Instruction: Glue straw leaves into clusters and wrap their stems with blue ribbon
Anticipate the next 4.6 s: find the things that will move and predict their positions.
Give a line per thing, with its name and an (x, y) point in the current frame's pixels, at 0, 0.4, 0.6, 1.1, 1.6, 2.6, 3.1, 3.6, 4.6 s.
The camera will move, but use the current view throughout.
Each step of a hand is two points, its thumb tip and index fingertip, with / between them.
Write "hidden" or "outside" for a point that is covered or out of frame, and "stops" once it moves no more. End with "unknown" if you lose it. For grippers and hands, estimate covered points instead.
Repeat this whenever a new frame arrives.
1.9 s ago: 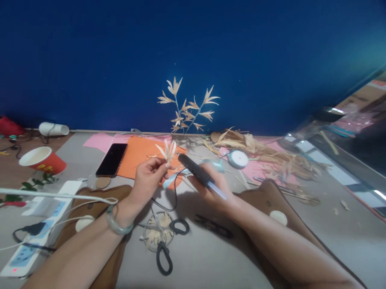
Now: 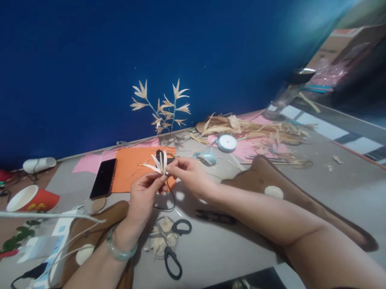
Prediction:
straw leaf cluster: (160, 166) (160, 166) (161, 166) (161, 167) (160, 167) (161, 173) (161, 175) (161, 175) (160, 169)
left hand: (167, 175)/(164, 178) (166, 177)/(164, 177) (168, 177)/(164, 177) (170, 178)/(166, 180) (167, 176)/(164, 179) (167, 181)/(165, 188) (166, 182)/(164, 189) (166, 181)/(164, 189) (167, 178)/(165, 180)
right hand: (166, 167)/(170, 174) (167, 168)/(171, 174) (167, 168)/(171, 176) (166, 170)/(170, 177) (165, 170)/(167, 177) (166, 181)/(170, 181) (166, 181)/(172, 182) (166, 180)/(172, 183) (166, 179)/(167, 181)

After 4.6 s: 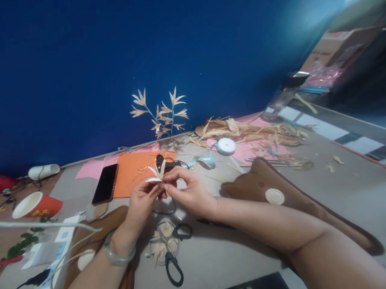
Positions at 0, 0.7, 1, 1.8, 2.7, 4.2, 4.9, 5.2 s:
straw leaf cluster: (159, 174) (154, 171) (149, 169) (153, 167) (157, 164) (151, 170) (153, 170) (145, 166)
left hand: (166, 182)/(164, 185) (162, 180)/(160, 182) (158, 180)/(155, 180) (161, 179)/(163, 180) (163, 179)/(165, 180) (159, 178)/(157, 179) (162, 179)/(160, 179) (153, 173)/(151, 174)
right hand: (165, 184)/(166, 185) (167, 180)/(165, 176) (162, 185)/(161, 184) (165, 179)/(166, 183) (166, 176)/(166, 179) (162, 184)/(165, 180) (166, 171)/(169, 177) (170, 164)/(173, 172)

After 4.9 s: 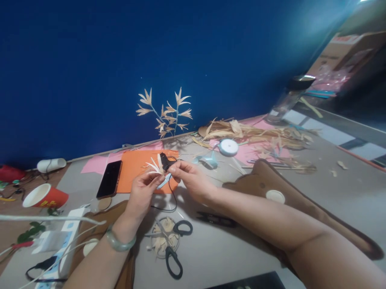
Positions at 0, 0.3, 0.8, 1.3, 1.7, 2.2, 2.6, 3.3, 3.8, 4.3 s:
straw leaf cluster: (157, 167) (149, 162) (143, 160) stops
left hand: (166, 176)/(163, 176) (157, 170)/(155, 171) (151, 167)/(149, 168) (153, 170)/(150, 170) (152, 170)/(149, 169) (155, 172)/(153, 173) (154, 171)/(154, 172) (154, 172)/(152, 173) stops
right hand: (170, 168)/(172, 174) (174, 161)/(177, 170) (184, 142)/(187, 158) (264, 132)/(275, 146) (359, 96)/(366, 45) (212, 178)/(202, 164) (158, 174)/(166, 177) unknown

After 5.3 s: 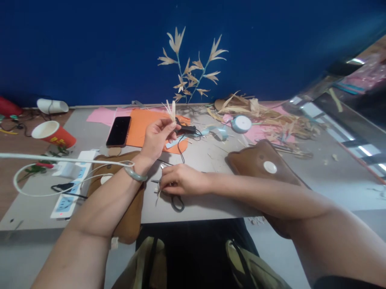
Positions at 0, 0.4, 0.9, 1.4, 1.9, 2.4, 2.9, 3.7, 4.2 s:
straw leaf cluster: (171, 111) (172, 112) (176, 118) (183, 124) (186, 126) (186, 128) (186, 132) (174, 117) (174, 118)
single straw leaf: hidden (180, 154) (192, 131) (195, 129) (196, 129) (200, 129) (199, 127) (185, 140) (179, 140)
left hand: (177, 123)/(174, 124) (179, 123)/(174, 125) (185, 128)/(182, 130) (191, 133)/(185, 134) (197, 137)/(190, 140) (194, 135)/(188, 140) (191, 136)/(188, 139) (180, 126)/(176, 129) (181, 126)/(178, 128)
right hand: (162, 190)/(163, 191) (179, 152)/(181, 155) (196, 129)/(195, 130) (200, 128)/(200, 129) (201, 130)/(198, 131) (196, 135)/(190, 131) (197, 129)/(195, 133) (188, 142)/(187, 145) (183, 143)/(184, 146)

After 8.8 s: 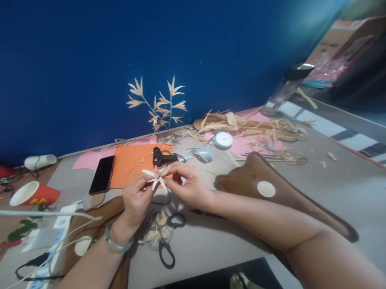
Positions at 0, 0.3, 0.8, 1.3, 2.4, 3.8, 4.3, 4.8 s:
right hand: (164, 178)/(162, 178) (165, 176)/(164, 178) (163, 174)/(165, 180) (164, 173)/(165, 178) (165, 173)/(165, 177) (164, 174)/(165, 178) (167, 180)/(168, 173) (168, 182)/(165, 182)

